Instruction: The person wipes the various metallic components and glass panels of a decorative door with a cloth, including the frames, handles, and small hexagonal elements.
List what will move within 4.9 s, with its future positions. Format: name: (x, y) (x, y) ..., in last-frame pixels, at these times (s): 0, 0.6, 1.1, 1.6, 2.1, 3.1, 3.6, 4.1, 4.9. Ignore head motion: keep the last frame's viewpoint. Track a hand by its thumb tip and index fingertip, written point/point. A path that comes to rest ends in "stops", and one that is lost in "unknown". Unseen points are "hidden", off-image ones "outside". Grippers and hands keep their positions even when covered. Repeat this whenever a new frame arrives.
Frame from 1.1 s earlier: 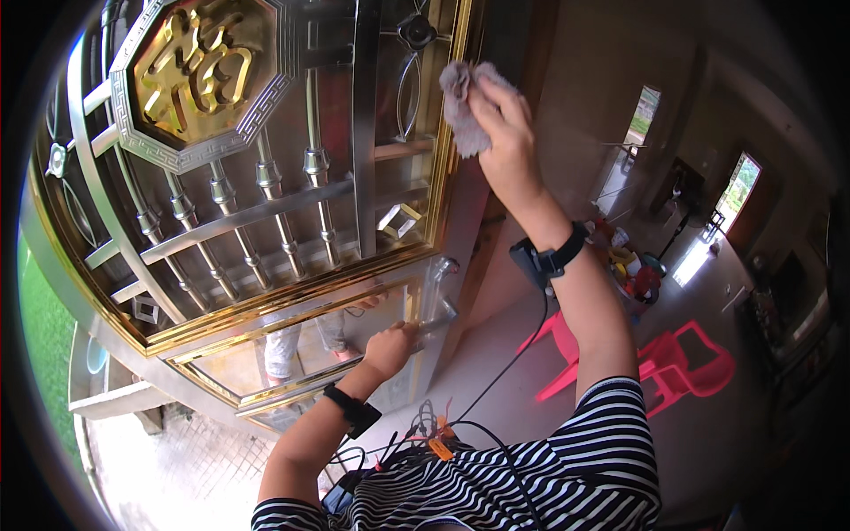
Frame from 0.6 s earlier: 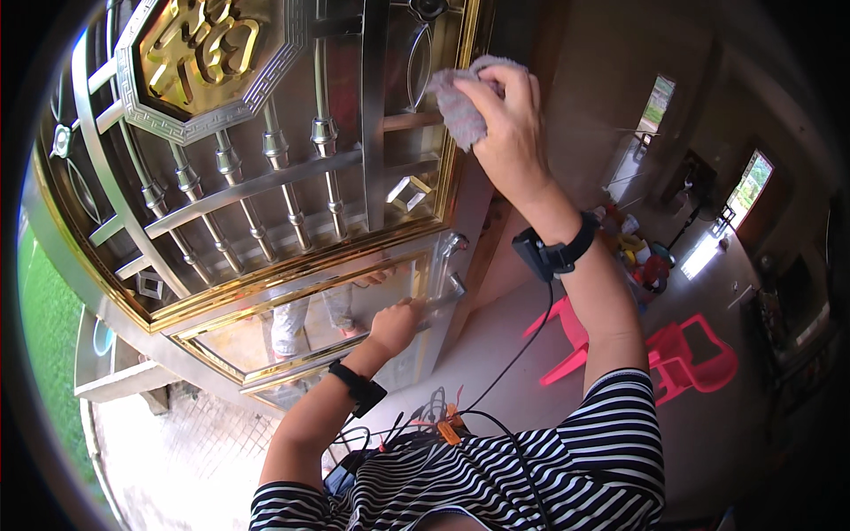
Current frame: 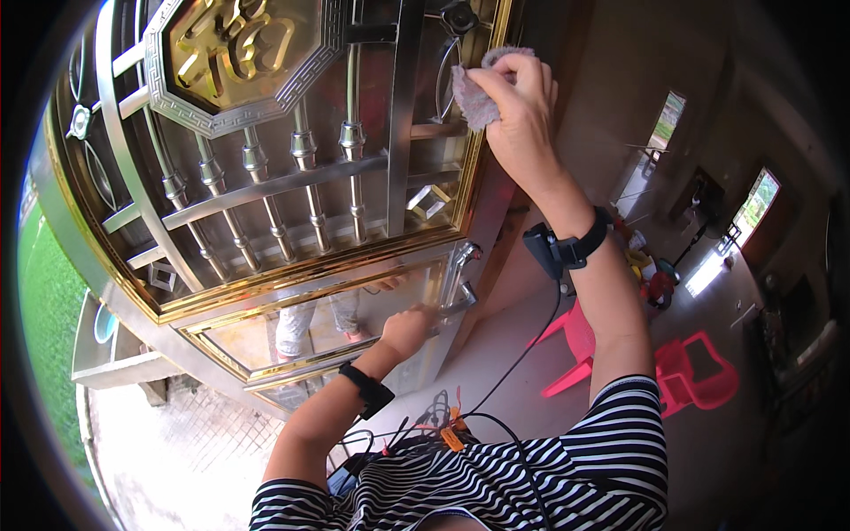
grey-mauve cleaning cloth: (478, 90) (451, 55) (425, 139) (455, 75) (443, 148) (434, 155) (400, 25) outside outside
right hand: (483, 97)/(473, 85) (473, 50)/(458, 38) (447, 132)/(434, 123) (471, 61)/(468, 46) (469, 149)/(453, 128) (464, 145)/(441, 126) (432, 21)/outside outside outside

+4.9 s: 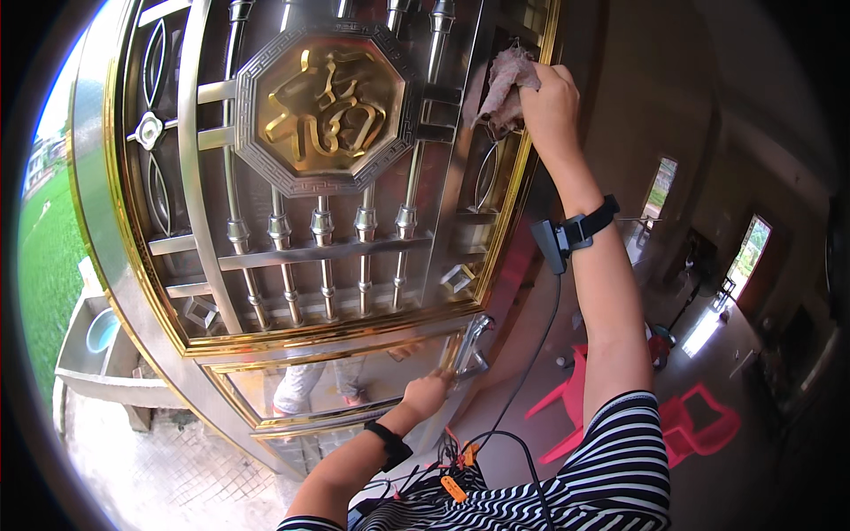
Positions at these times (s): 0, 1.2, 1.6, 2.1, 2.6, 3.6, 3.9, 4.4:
grey-mauve cleaning cloth: (506, 86) (463, 138) (506, 90) (505, 118) (471, 205) (445, 315) (494, 284) (483, 351)
left hand: (448, 390)/(449, 375) (440, 383)/(440, 374) (444, 389)/(446, 377) (446, 389)/(448, 377) (440, 384)/(441, 373) (432, 386)/(437, 374) stops
right hand: (526, 74)/(528, 57) (492, 119)/(485, 107) (520, 66)/(517, 65) (524, 111)/(508, 88) (488, 224)/(490, 215) (467, 324)/(465, 303) (501, 291)/(505, 275) (489, 350)/(488, 345)

